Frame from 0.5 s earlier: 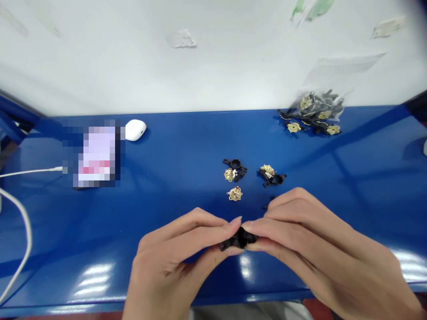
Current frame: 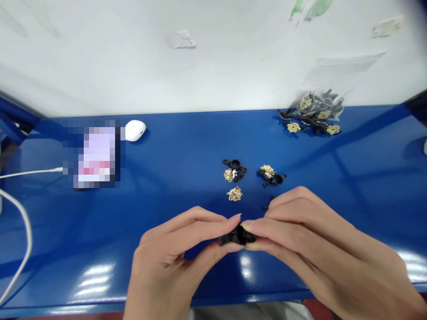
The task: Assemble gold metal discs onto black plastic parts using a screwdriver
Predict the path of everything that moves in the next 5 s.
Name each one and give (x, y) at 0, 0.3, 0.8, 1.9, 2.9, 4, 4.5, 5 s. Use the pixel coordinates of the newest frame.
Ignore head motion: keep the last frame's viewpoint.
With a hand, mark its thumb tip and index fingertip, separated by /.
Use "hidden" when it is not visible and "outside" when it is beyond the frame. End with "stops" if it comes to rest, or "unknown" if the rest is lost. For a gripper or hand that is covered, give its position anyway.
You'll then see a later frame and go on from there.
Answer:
black plastic part: (238, 236) (240, 239) (244, 242) (248, 237) (247, 231) (240, 226) (240, 219) (238, 208)
left hand: (236, 234)/(252, 229) (235, 236)/(257, 241) (236, 239)/(259, 242) (257, 242)/(253, 233) (253, 232)/(248, 231) (246, 229)/(243, 215) (247, 223)/(244, 215) (249, 211)/(237, 193)
right hand: (268, 246)/(243, 231) (266, 244)/(250, 241) (267, 245)/(257, 246) (275, 235)/(260, 246) (294, 262)/(254, 225) (275, 245)/(247, 220) unknown

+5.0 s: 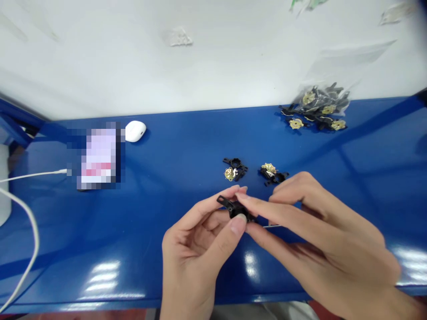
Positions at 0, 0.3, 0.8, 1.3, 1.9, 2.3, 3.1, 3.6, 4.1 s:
black plastic part: (237, 210) (233, 200) (234, 171) (237, 186) (240, 200) (240, 210) (235, 197) (210, 166) (216, 173)
left hand: (247, 213)/(235, 194) (243, 204)/(233, 183) (243, 172)/(243, 148) (249, 191)/(256, 167) (254, 204)/(260, 170) (254, 224)/(266, 189) (247, 208)/(255, 173) (220, 161)/(223, 144) (225, 172)/(225, 151)
right hand: (253, 210)/(236, 202) (249, 202)/(236, 192) (254, 163)/(245, 166) (231, 182)/(224, 190) (235, 193)/(218, 197) (235, 202)/(240, 221) (235, 187)/(226, 191) (254, 167)/(253, 172) (243, 185)/(238, 187)

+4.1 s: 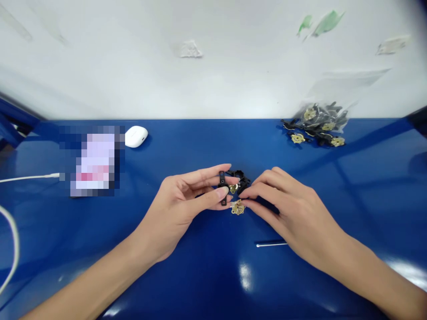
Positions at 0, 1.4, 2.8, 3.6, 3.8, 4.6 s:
black plastic part: (223, 188) hidden (225, 192) (233, 197) (233, 197) (228, 193)
left hand: (234, 189)/(233, 165) (245, 205)/(252, 200) (237, 194)/(242, 185) (246, 202)/(241, 175) (246, 202)/(241, 177) (243, 198)/(236, 174)
right hand: (249, 201)/(243, 202) (254, 196)/(256, 202) (252, 212)/(254, 217) (255, 213)/(260, 212) (256, 212)/(256, 207) (279, 184)/(285, 178)

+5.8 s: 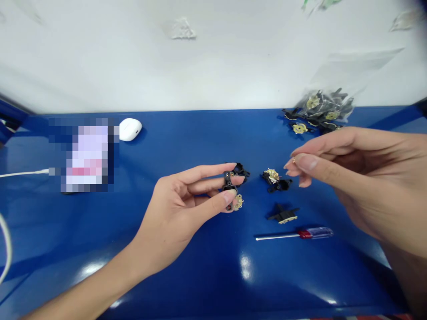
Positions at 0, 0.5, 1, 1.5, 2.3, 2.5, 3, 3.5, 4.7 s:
black plastic part: (229, 189) (234, 195) (236, 191) (235, 191) (238, 200) (239, 201) (225, 182) stops
gold metal disc: (237, 203) (237, 203) (237, 203) (237, 203) (237, 203) (237, 203) (237, 203) (236, 202) (250, 189)
small brass contact ring: (290, 168) (250, 192) (240, 196) (239, 199) (238, 203) (239, 203) (225, 182) stops
left hand: (242, 193)/(239, 167) (250, 198)/(244, 167) (253, 211)/(247, 168) (251, 208)/(247, 169) (256, 217)/(252, 170) (257, 218)/(254, 171) (237, 191)/(232, 156) (236, 190)/(238, 173) (236, 192)/(235, 168)
right hand: (290, 160)/(294, 157) (249, 199)/(258, 196) (244, 194)/(244, 201) (241, 196)/(242, 203) (237, 194)/(244, 195) (236, 197)/(245, 197) (249, 188)/(249, 192) (241, 204)/(242, 206) (252, 188)/(251, 189)

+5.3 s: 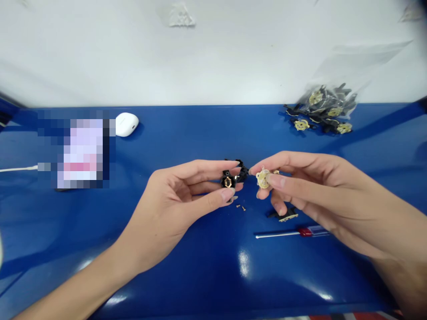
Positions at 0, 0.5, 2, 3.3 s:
black plastic part: (228, 183) (230, 185) (240, 191) (238, 191)
gold metal disc: (264, 180) (264, 184) (240, 191) (237, 192)
left hand: (243, 193)/(241, 167) (244, 197)/(243, 168) (253, 198)/(255, 169) (245, 204)/(245, 163)
right hand: (264, 182)/(251, 179) (261, 187)/(250, 176) (242, 183)/(247, 190) (241, 187)/(242, 191)

